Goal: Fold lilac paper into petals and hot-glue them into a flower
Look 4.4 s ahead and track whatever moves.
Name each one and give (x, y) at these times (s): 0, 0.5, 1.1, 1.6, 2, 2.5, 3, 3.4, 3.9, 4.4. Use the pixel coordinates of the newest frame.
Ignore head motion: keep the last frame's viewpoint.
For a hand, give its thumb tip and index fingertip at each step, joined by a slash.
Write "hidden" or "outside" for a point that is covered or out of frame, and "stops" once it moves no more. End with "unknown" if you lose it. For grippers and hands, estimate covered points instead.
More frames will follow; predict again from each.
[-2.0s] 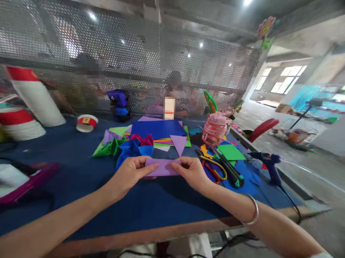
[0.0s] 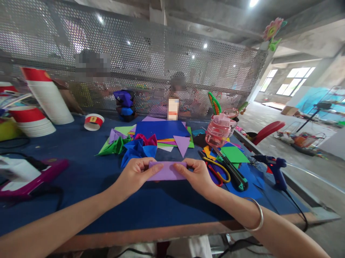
lilac paper square: (167, 171) (166, 173) (166, 186) (166, 186) (167, 186) (167, 186) (165, 186) (164, 186) (166, 186) (169, 185)
left hand: (166, 166)/(160, 176) (164, 166)/(158, 176) (161, 179)/(152, 190) (162, 181)/(154, 179) unknown
right hand: (175, 165)/(180, 175) (174, 166)/(177, 175) (173, 179)/(180, 183) (175, 179)/(180, 177) (175, 179)/(179, 177) (174, 179)/(179, 176) (174, 179)/(173, 176) (171, 193)/(170, 184) (170, 196)/(173, 183) (177, 194)/(179, 180)

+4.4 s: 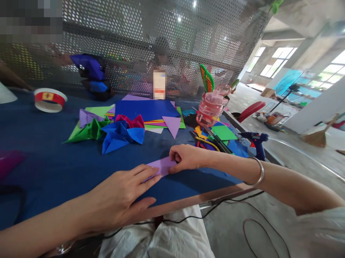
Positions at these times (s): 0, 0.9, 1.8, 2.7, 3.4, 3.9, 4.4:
lilac paper square: (161, 168) (158, 171) (158, 172) (160, 169) (157, 172) (156, 170) (149, 167)
left hand: (149, 196)/(162, 181) (152, 197)/(163, 181) (141, 205)/(160, 182) (156, 188)/(165, 179) (139, 206)/(152, 190) (154, 140)/(153, 147) (155, 147)/(164, 152)
right hand: (170, 175)/(171, 162) (161, 169)/(162, 168) (167, 177)/(166, 172) (166, 178)/(164, 172) (166, 178)/(165, 172) (157, 181)/(152, 162) (154, 160)/(153, 164)

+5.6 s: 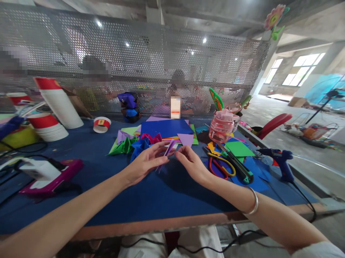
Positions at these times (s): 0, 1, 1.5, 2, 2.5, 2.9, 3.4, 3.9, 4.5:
left hand: (169, 158)/(173, 142) (167, 156)/(168, 151) (165, 155)/(167, 149) (164, 155)/(167, 148) (166, 158)/(171, 151) (169, 158)/(172, 146) (169, 156)/(168, 152) (169, 156)/(168, 154) (168, 158)/(167, 157)
right hand: (175, 155)/(178, 156) (179, 155)/(180, 152) (183, 155)/(177, 144) (173, 165)/(164, 159) (176, 154)/(181, 154) (177, 152)/(184, 154) (176, 153)/(181, 145) (176, 153)/(179, 156) (176, 154)/(180, 160)

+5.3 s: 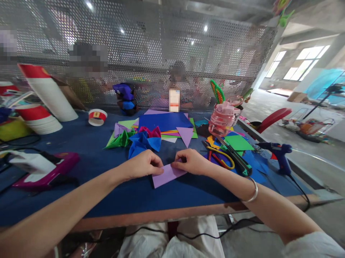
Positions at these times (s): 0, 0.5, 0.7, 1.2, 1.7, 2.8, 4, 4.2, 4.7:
left hand: (165, 172)/(161, 175) (162, 173)/(161, 174) (161, 172)/(168, 176) (160, 192)/(177, 182) (162, 198)/(175, 183) (159, 199)/(172, 188) (158, 199)/(172, 186) (157, 199)/(173, 185) (147, 202)/(164, 189)
right hand: (173, 164)/(177, 167) (175, 167)/(176, 168) (175, 168)/(177, 168) (175, 168)/(176, 163) (176, 174)/(172, 168) (183, 177)/(184, 156) (174, 183)/(173, 179) (176, 180)/(174, 180) (178, 180)/(176, 181)

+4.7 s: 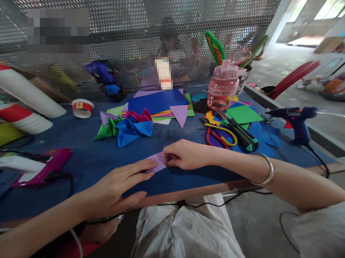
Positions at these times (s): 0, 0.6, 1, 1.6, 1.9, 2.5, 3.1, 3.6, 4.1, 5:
lilac paper square: (160, 161) (160, 161) (160, 161) (162, 160) (164, 158) (167, 157) (165, 158) (165, 157) (163, 159) (161, 160)
left hand: (140, 189)/(156, 175) (131, 194)/(147, 180) (145, 178)/(159, 172) (154, 173)/(162, 177) (153, 173)/(162, 177) (152, 173)/(164, 173) (152, 171)/(165, 171) (170, 167)/(150, 177) (168, 170)/(152, 180) (152, 177)/(132, 189)
right hand: (171, 164)/(169, 166) (170, 165)/(169, 165) (168, 164)/(167, 163) (168, 164)/(169, 161) (174, 162)/(175, 161) (184, 158)/(184, 156) (169, 162)/(170, 160) stops

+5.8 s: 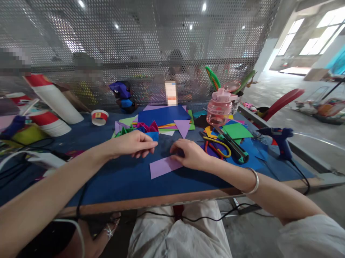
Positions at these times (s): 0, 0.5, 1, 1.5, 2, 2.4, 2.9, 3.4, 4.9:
lilac paper square: (165, 166) (164, 167) (161, 163) (161, 161) (162, 148) (162, 144) (164, 145) (163, 141) (166, 144)
left hand: (160, 149)/(151, 156) (162, 142)/(161, 149) (164, 150)/(170, 151) (164, 156)/(171, 150) (158, 145)/(166, 136) (159, 145)/(165, 135) (165, 151)/(167, 145) (164, 157)/(167, 145) (169, 160)/(172, 151)
right hand: (172, 159)/(171, 155) (168, 174)/(168, 157) (172, 153)/(169, 154) (172, 152)/(162, 150) (176, 149)/(171, 152) (175, 153)/(168, 149) (175, 151)/(166, 153) (170, 156)/(168, 156) (169, 151)/(177, 150)

